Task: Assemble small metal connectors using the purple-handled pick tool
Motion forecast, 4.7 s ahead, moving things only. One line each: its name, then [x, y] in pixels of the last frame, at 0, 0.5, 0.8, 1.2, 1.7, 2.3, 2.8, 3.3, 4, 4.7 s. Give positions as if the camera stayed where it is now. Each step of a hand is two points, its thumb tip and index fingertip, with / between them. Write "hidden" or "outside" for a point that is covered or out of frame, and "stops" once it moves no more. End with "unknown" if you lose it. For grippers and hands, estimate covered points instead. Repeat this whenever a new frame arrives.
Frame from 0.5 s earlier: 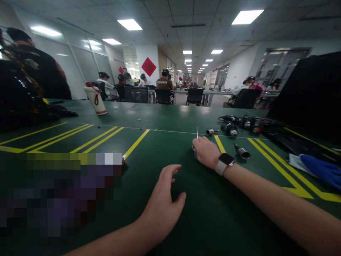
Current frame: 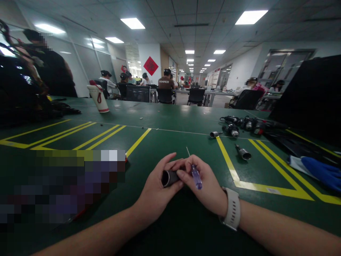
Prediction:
purple-handled pick tool: [194, 172] [201, 167] [205, 178] [206, 174] [206, 203] [203, 188] [204, 191] [205, 194] [205, 192] [207, 200]
cylindrical metal connector: [170, 178] [166, 183] [164, 183] [173, 186] [168, 187] stops
left hand: [180, 181]/[177, 156] [179, 186]/[179, 172] [178, 186]/[176, 183] [185, 196]/[181, 187] [174, 188]/[173, 191] [173, 188]/[173, 192] [172, 189]/[173, 191] [173, 189]/[174, 191] stops
right hand: [179, 175]/[189, 175] [197, 157]/[188, 169] [197, 179]/[195, 177] [200, 177]/[198, 177] [192, 197]/[191, 206] [192, 189]/[190, 193] [192, 190]/[191, 194] [190, 192]/[189, 197] [192, 192]/[190, 197] [193, 194]/[192, 204]

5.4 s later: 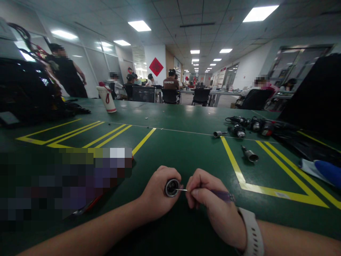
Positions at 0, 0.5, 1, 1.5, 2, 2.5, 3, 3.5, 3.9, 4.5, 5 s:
purple-handled pick tool: [208, 194] [210, 200] [210, 192] [211, 193] [211, 193] [210, 190] [213, 197] [213, 196] [210, 188] [211, 191] [202, 209]
left hand: [177, 190]/[178, 191] [179, 190]/[179, 192] [177, 192]/[179, 194] [184, 195]/[181, 196] [183, 192]/[181, 194] [184, 192]/[181, 195] [183, 192]/[181, 194] [184, 192]/[181, 192] [182, 192]/[180, 194] [184, 188]/[180, 190] [182, 186]/[177, 188]
right hand: [195, 195]/[193, 199] [196, 194]/[197, 205] [198, 191]/[198, 199] [199, 191]/[201, 200] [199, 191]/[201, 200] [199, 190]/[201, 198] [198, 193]/[200, 202] [199, 192]/[201, 202] [199, 188]/[200, 194] [197, 188]/[197, 195] [192, 201]/[188, 208]

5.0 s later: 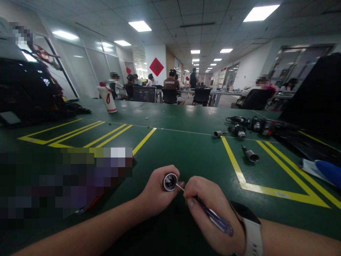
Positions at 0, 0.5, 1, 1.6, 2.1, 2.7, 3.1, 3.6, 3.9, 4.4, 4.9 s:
purple-handled pick tool: [202, 208] [204, 209] [203, 209] [203, 207] [207, 198] [205, 181] [208, 190] [206, 184] [208, 190] [206, 182] [203, 186]
cylindrical metal connector: [170, 181] [172, 184] [171, 182] [170, 184] [171, 184] [171, 183] [173, 188] [172, 184] [174, 190] [173, 186] [169, 180]
left hand: [182, 186]/[177, 187] [180, 186]/[177, 189] [182, 186]/[177, 187] [181, 186]/[177, 187] [181, 186]/[177, 188] [183, 185]/[178, 188] [181, 188]/[178, 191] [183, 187]/[178, 190] [182, 191]/[179, 193] [185, 189]/[179, 191] [186, 187]/[180, 181]
right hand: [192, 201]/[188, 207] [192, 201]/[190, 209] [192, 202]/[188, 208] [192, 199]/[186, 205] [195, 193]/[192, 202] [195, 181]/[193, 183] [196, 190]/[195, 196] [196, 183]/[193, 185] [195, 191]/[194, 197] [195, 182]/[194, 183] [190, 185]/[183, 184]

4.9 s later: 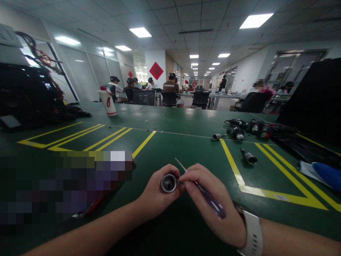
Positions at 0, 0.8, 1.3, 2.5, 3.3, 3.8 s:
purple-handled pick tool: [201, 189] [216, 152] [225, 158] [215, 138] [207, 177] [209, 189]
cylindrical metal connector: [169, 183] hidden hidden hidden [229, 138] [229, 138]
cylindrical metal connector: [217, 137] [217, 137] [217, 137] hidden [175, 181] [172, 183]
left hand: [186, 190]/[180, 184] [183, 188]/[183, 163] [184, 191]/[186, 170] [185, 190]/[190, 175] [187, 187]/[187, 168] [184, 186]/[178, 184]
right hand: [189, 188]/[183, 186] [215, 150]/[211, 150] [230, 151]/[225, 154] [211, 139]/[211, 137] [191, 171]/[197, 182] [198, 185]/[200, 184]

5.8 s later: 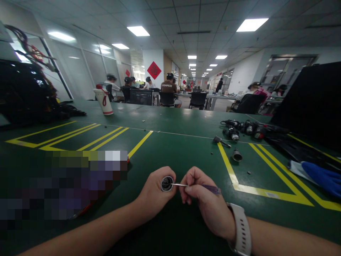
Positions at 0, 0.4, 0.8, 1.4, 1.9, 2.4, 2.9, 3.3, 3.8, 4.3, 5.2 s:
purple-handled pick tool: [197, 187] [196, 186] [196, 194] [195, 202] [198, 186] [198, 189] [199, 187] [197, 193] [200, 201] [199, 203] [191, 217]
left hand: [176, 185]/[173, 189] [175, 188]/[173, 190] [176, 189]/[174, 191] [176, 190]/[173, 191] [177, 189]/[174, 192] [177, 189]/[173, 192] [177, 188]/[173, 192] [178, 188]/[174, 190] [178, 190]/[172, 190] [175, 190]/[173, 189] [170, 190]/[170, 191]
right hand: [187, 191]/[189, 187] [186, 191]/[187, 187] [176, 194]/[176, 192] [180, 194]/[176, 201] [183, 181]/[180, 194] [182, 185]/[179, 197] [183, 182]/[181, 196] [183, 186]/[179, 197] [183, 197]/[179, 205] [183, 193]/[178, 205] [177, 205]/[173, 216]

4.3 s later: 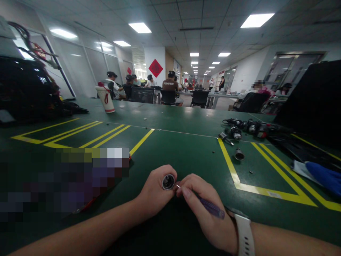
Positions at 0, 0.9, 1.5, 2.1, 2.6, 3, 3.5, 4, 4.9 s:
purple-handled pick tool: [200, 201] [192, 215] [192, 222] [190, 223] [189, 224] [194, 223] [204, 208] [190, 185] [279, 157]
left hand: [176, 187]/[174, 187] [171, 187]/[171, 188] [175, 183]/[172, 190] [178, 181]/[172, 186] [178, 182]/[172, 189] [181, 189]/[174, 190] [179, 177]/[179, 184] [180, 169]/[185, 176] [183, 178]/[185, 169]
right hand: [185, 190]/[180, 202] [178, 202]/[174, 213] [179, 205]/[173, 215] [179, 206]/[175, 218] [178, 207]/[172, 217] [183, 215]/[178, 225] [189, 199]/[187, 207] [181, 179]/[174, 179] [269, 153]/[271, 152]

